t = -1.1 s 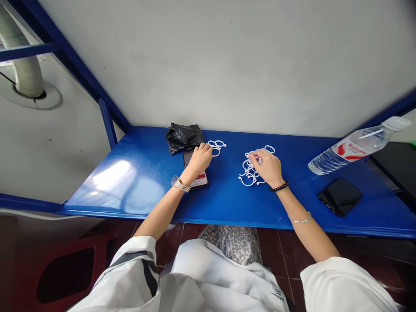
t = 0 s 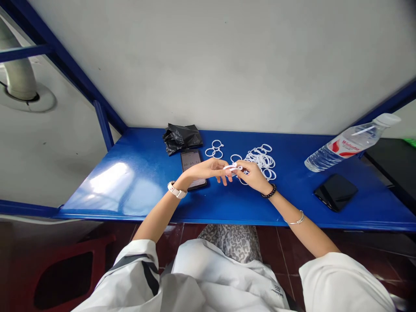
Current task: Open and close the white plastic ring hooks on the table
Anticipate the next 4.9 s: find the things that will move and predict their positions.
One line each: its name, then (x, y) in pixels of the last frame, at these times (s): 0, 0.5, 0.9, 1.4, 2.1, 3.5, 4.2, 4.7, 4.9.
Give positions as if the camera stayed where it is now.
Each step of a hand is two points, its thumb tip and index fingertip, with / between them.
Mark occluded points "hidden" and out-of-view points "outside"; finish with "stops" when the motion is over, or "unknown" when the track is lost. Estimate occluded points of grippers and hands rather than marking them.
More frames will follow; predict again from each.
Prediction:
white plastic ring hook: (230, 169) (234, 165) (232, 164) (232, 164) (230, 166) (240, 174) hidden hidden hidden
white plastic ring hook: (218, 154) (218, 154) (218, 154) (218, 154) (218, 154) (218, 154) (218, 154) (216, 160) (218, 164)
left hand: (236, 173)/(232, 179) (243, 165)/(233, 174) (241, 164)/(233, 174) (239, 164)/(232, 175) (236, 169)/(223, 180) (240, 175)/(229, 183) (212, 160)/(215, 154) (212, 161)/(213, 161) (216, 165)/(215, 164)
right hand: (229, 169)/(230, 173) (235, 166)/(234, 170) (233, 163)/(238, 173) (234, 165)/(238, 172) (249, 167)/(250, 175) (254, 162)/(256, 179) (251, 153)/(250, 156) (249, 155)/(248, 158) (247, 156)/(245, 160)

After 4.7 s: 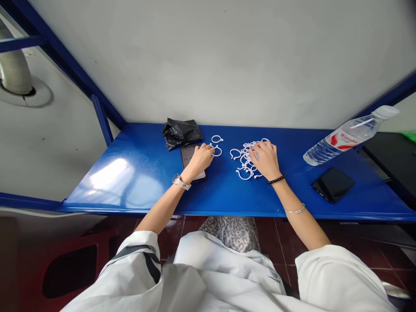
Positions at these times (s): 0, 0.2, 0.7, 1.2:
white plastic ring hook: (216, 152) (218, 155) (227, 160) (226, 165)
left hand: (212, 155)/(213, 156) (216, 159)/(215, 159) (219, 161)/(224, 164) (229, 152)/(225, 150)
right hand: (249, 149)/(248, 152) (247, 151)/(245, 154) (227, 157)/(226, 156) (228, 158)/(226, 160)

